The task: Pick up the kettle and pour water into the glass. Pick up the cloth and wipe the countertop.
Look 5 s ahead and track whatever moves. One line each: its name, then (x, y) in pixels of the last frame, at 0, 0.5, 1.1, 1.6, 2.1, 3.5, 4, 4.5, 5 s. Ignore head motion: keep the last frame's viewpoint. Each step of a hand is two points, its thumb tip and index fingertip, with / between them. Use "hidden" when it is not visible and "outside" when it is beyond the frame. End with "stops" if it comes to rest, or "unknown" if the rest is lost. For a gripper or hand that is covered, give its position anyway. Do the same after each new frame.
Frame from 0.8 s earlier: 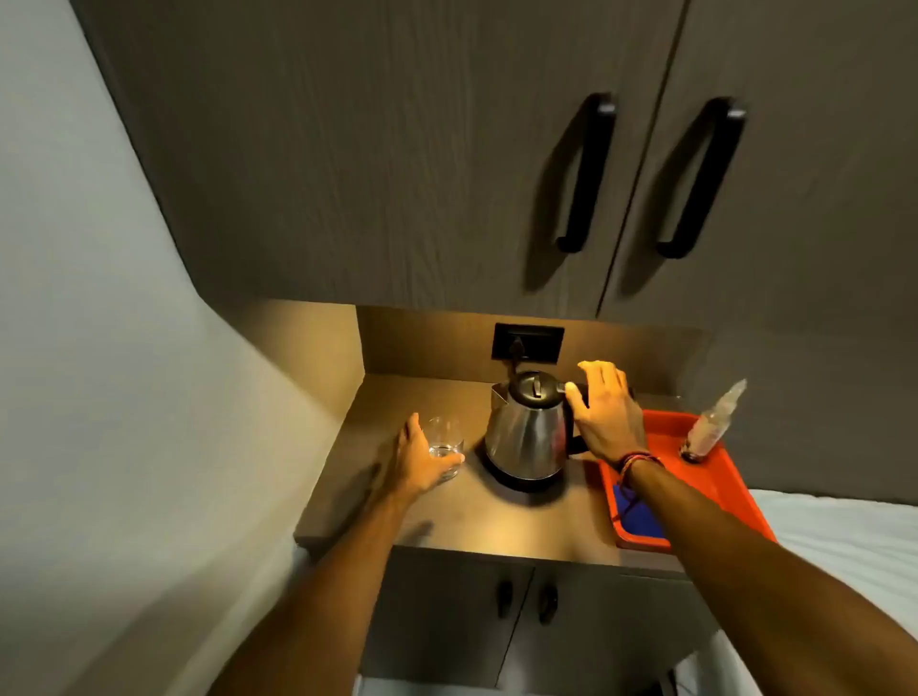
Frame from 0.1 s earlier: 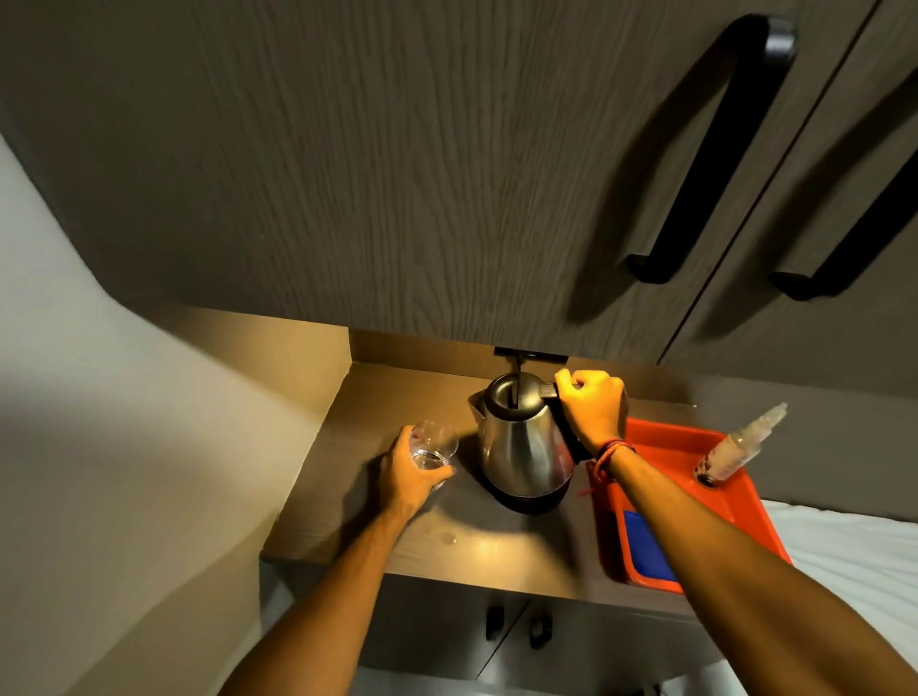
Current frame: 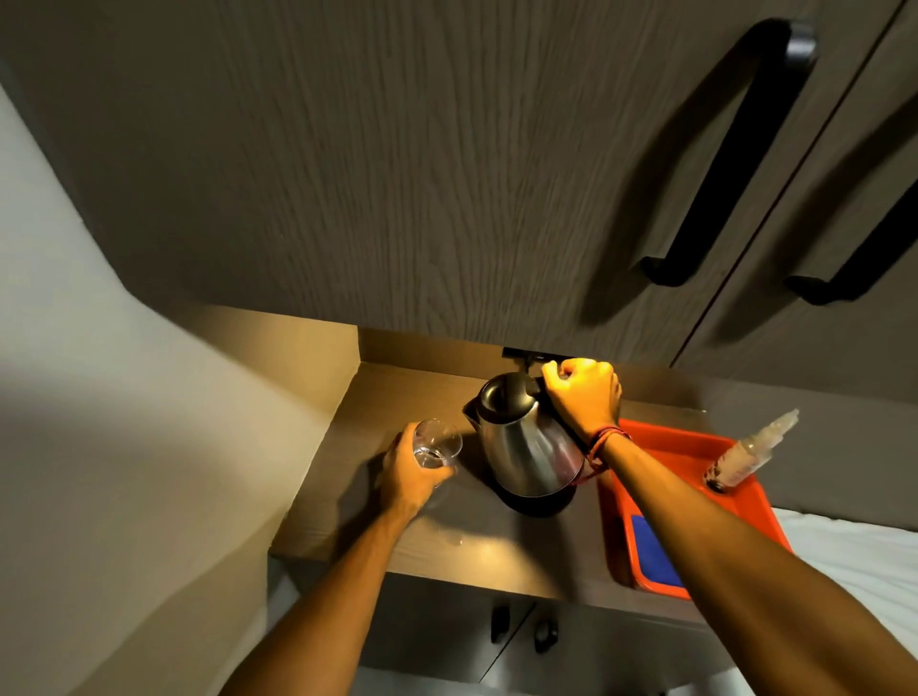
stainless steel kettle with black handle: (526, 441) (484, 439) (460, 430) (484, 428) (532, 436) (544, 447) stops
folded blue cloth: (654, 554) (654, 554) (654, 554) (654, 554) (654, 554) (668, 541) (634, 495) (461, 531) (460, 529)
clear drinking glass: (436, 446) (412, 450) (400, 451) (409, 444) (431, 441) (441, 455) (441, 455) (441, 455) (434, 445)
left hand: (456, 470)/(419, 427) (429, 469)/(406, 423) (419, 475)/(393, 429) (428, 466)/(404, 420) (452, 466)/(419, 421) (662, 577)/(661, 551) (615, 493)/(621, 500) (443, 523)/(417, 503) (453, 466)/(421, 427)
right hand: (551, 367)/(568, 400) (460, 366)/(483, 386) (421, 381)/(446, 393) (470, 358)/(488, 377) (583, 376)/(593, 409) (678, 556)/(672, 550) (648, 503)/(642, 484) (483, 531)/(502, 495) (445, 549)/(448, 506)

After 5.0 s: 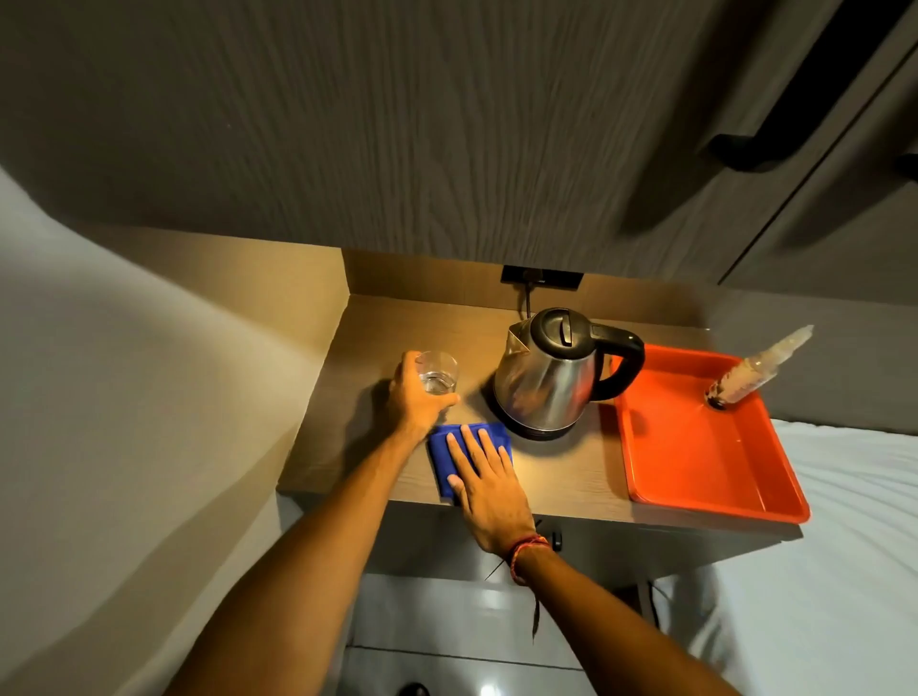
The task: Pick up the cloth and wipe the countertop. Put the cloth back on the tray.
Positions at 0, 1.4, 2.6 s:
folded blue cloth: (468, 458) (505, 469) (693, 457)
clear drinking glass: (438, 377) (450, 393) (466, 407)
left hand: (457, 398)/(423, 360) (471, 418)/(439, 375) (683, 447)/(651, 434)
right hand: (454, 477)/(455, 437) (497, 481)/(499, 445) (704, 457)/(719, 436)

